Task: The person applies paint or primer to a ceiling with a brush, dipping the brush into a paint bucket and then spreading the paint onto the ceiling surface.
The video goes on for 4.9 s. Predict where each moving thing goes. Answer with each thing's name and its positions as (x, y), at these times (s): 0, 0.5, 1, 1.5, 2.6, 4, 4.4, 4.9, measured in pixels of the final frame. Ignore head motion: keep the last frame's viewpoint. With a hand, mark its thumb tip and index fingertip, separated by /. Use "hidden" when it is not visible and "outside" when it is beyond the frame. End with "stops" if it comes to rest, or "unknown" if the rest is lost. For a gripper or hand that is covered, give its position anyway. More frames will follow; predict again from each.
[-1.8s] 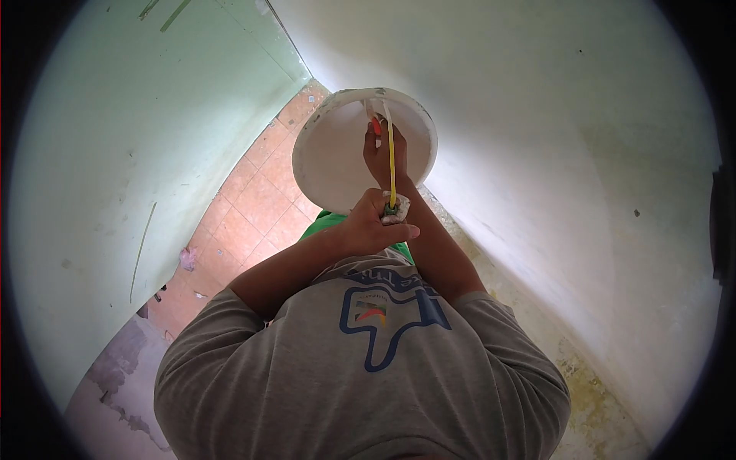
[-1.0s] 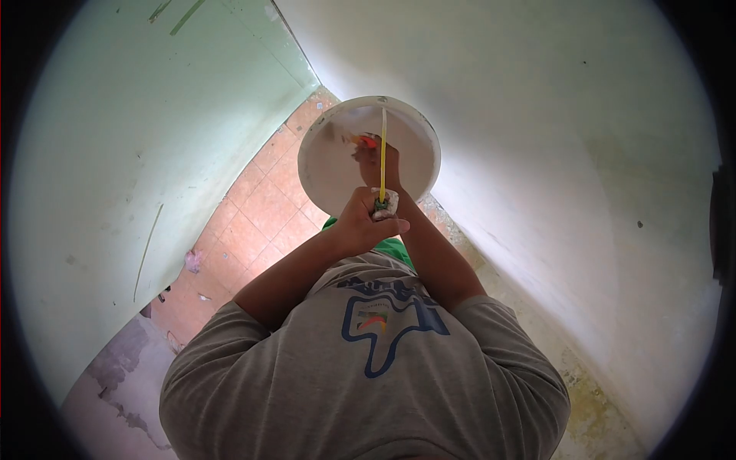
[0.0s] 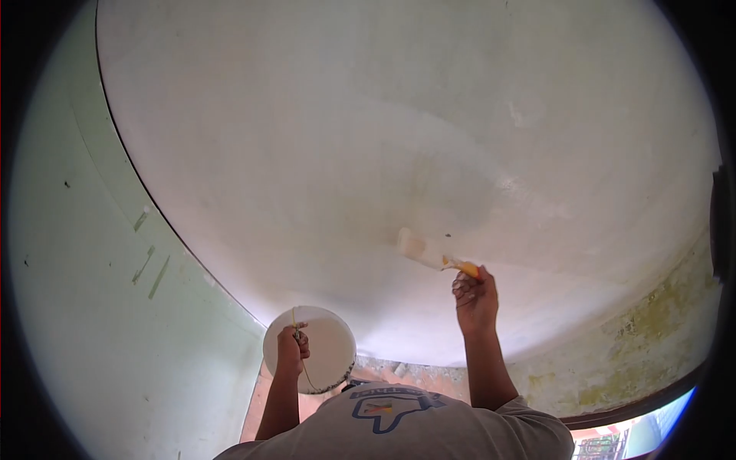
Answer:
paintbrush with yellow and red handle: (443, 261) (520, 95) (433, 29) (426, 51) (346, 25) (414, 150) (460, 92) (479, 72)
left hand: (294, 326)/(306, 326) (296, 332)/(306, 326) (288, 328)/(302, 331) (271, 328)/(302, 330) (289, 325)/(304, 327) stops
right hand: (485, 267)/(469, 268) (579, 141)/(570, 110) (454, 81)/(434, 56) (437, 101)/(423, 80) (351, 73)/(336, 54) (417, 200)/(412, 181) (474, 118)/(489, 108) (499, 87)/(513, 83)

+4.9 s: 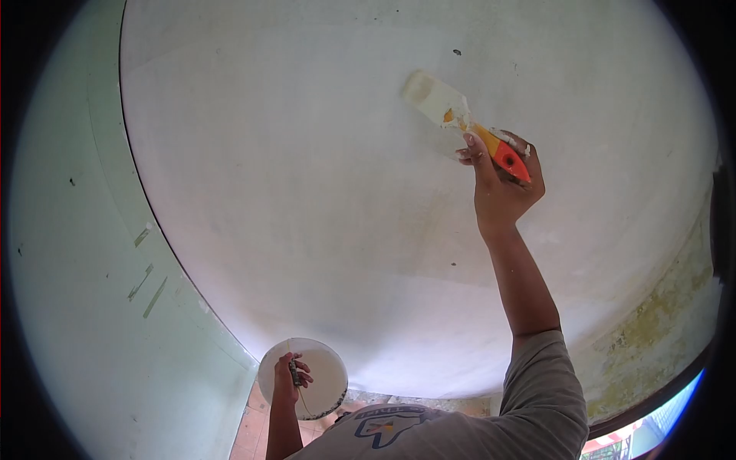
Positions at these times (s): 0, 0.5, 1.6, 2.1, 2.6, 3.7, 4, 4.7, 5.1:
paintbrush with yellow and red handle: (463, 123) (511, 96) (493, 112) (437, 179) (402, 117) (483, 152) (495, 101) (494, 126) (459, 153)
right hand: (480, 135)/(492, 131) (534, 92)/(541, 112) (506, 95)/(514, 127) (417, 199)/(421, 200) (386, 146)/(397, 147) (479, 171)/(491, 162) (490, 125)/(492, 118) (488, 149)/(495, 139) (452, 174)/(463, 182)

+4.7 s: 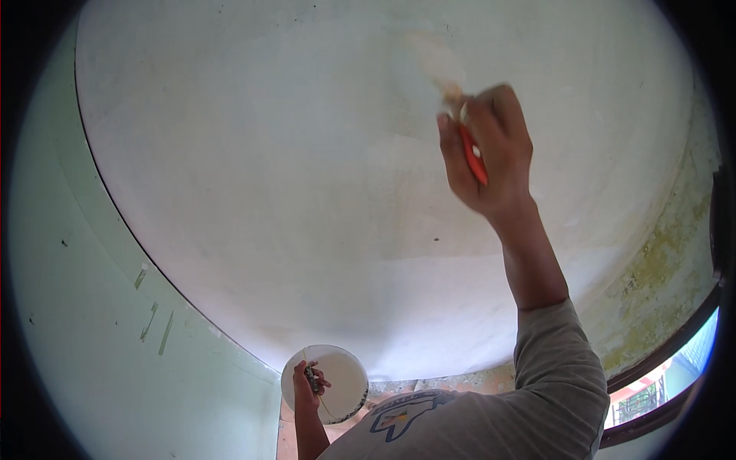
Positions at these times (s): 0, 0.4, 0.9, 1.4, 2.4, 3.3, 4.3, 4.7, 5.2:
paintbrush with yellow and red handle: (452, 94) (423, 130) (434, 140) (413, 213) (345, 78) (335, 102) (406, 265) (439, 253) (473, 95)
right hand: (451, 120)/(454, 109) (421, 154)/(434, 160) (436, 160)/(451, 163) (419, 223)/(430, 227) (341, 100)/(357, 105) (332, 135)/(340, 134) (404, 289)/(408, 290) (435, 274)/(446, 280) (474, 123)/(480, 123)

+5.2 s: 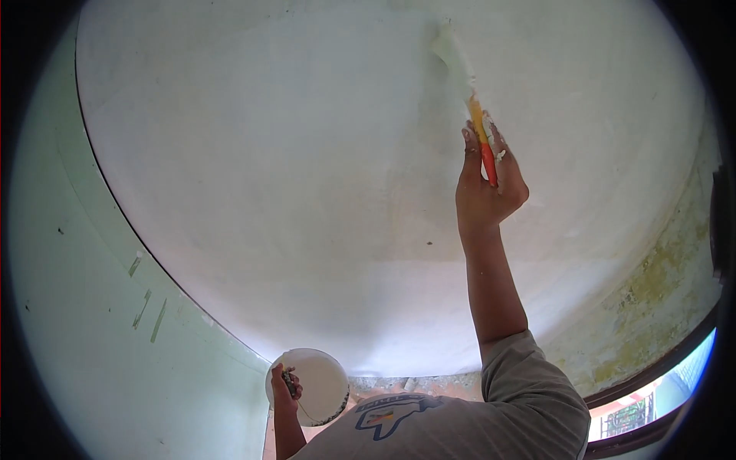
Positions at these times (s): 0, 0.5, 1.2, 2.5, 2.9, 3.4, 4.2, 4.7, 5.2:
white paint bucket: (307, 388) (309, 381) (308, 385) (310, 383) (310, 379) (309, 379) (312, 376) (308, 380) (313, 371)
paintbrush with yellow and red handle: (473, 101) (495, 118) (487, 85) (461, 85) (423, 195) (423, 290) (404, 302) (388, 218) (375, 294)
left hand: (278, 364)/(292, 370) (283, 357)/(297, 364) (282, 359)/(297, 365) (283, 358)/(298, 364) (285, 354)/(301, 360) (286, 356)/(300, 362) (280, 359)/(298, 364) (281, 360)/(297, 366) (291, 355)/(302, 362)
right hand: (472, 134)/(478, 135) (505, 151)/(498, 145) (479, 134)/(491, 101) (451, 119)/(459, 103) (415, 238)/(420, 212) (417, 304)/(429, 295) (408, 310)/(395, 313) (382, 239)/(379, 243) (377, 309)/(372, 320)

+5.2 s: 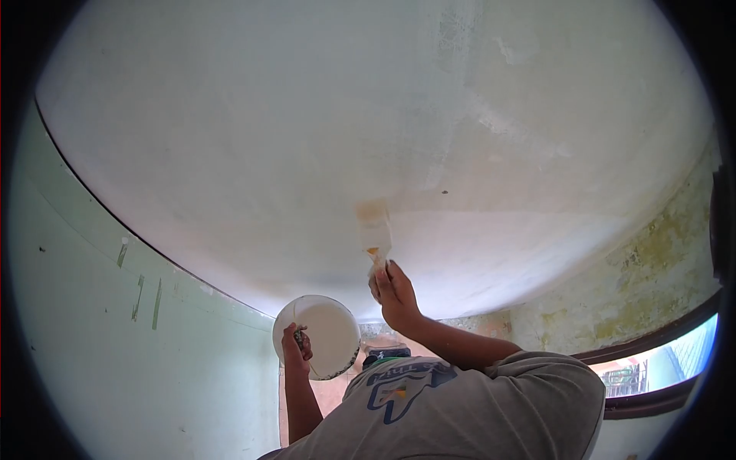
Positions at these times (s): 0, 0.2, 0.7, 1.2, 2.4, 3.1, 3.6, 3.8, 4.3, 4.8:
white paint bucket: (316, 337) (311, 335) (301, 330) (295, 332) (314, 338) stops
paintbrush with yellow and red handle: (377, 250) (361, 235) (329, 324) (326, 332) (396, 231) (380, 208) (372, 192) (376, 216) (375, 215) (392, 202)
left hand: (291, 322)/(304, 328) (290, 321)/(301, 328) (266, 325)/(295, 318) (265, 326)/(293, 319) (277, 320)/(301, 322) stops
right hand: (382, 267)/(376, 279) (370, 255)/(369, 265) (344, 327)/(338, 322) (335, 331)/(334, 329) (403, 250)/(401, 242) (383, 228)/(385, 234) (372, 212)/(378, 220) (377, 237)/(384, 243) (373, 235)/(382, 239) (392, 225)/(398, 233)

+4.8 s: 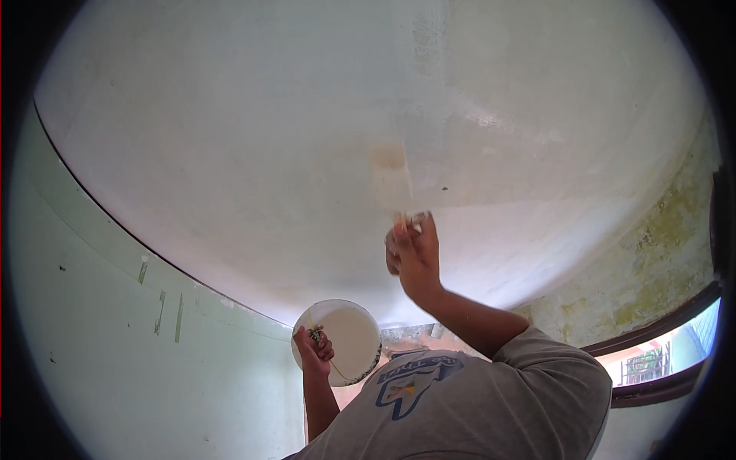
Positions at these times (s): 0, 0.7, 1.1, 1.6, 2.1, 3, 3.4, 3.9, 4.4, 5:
paintbrush with yellow and red handle: (397, 201) (410, 182) (404, 196) (393, 228) (389, 146) (404, 210) (388, 79) (413, 230) (444, 96) (489, 220)
right hand: (398, 223)/(405, 230) (415, 195)/(420, 206) (409, 219)/(416, 226) (403, 246)/(407, 250) (395, 184)/(407, 165) (404, 250)/(405, 239) (394, 143)/(396, 120) (420, 267)/(418, 247) (446, 143)/(447, 129) (484, 241)/(497, 247)

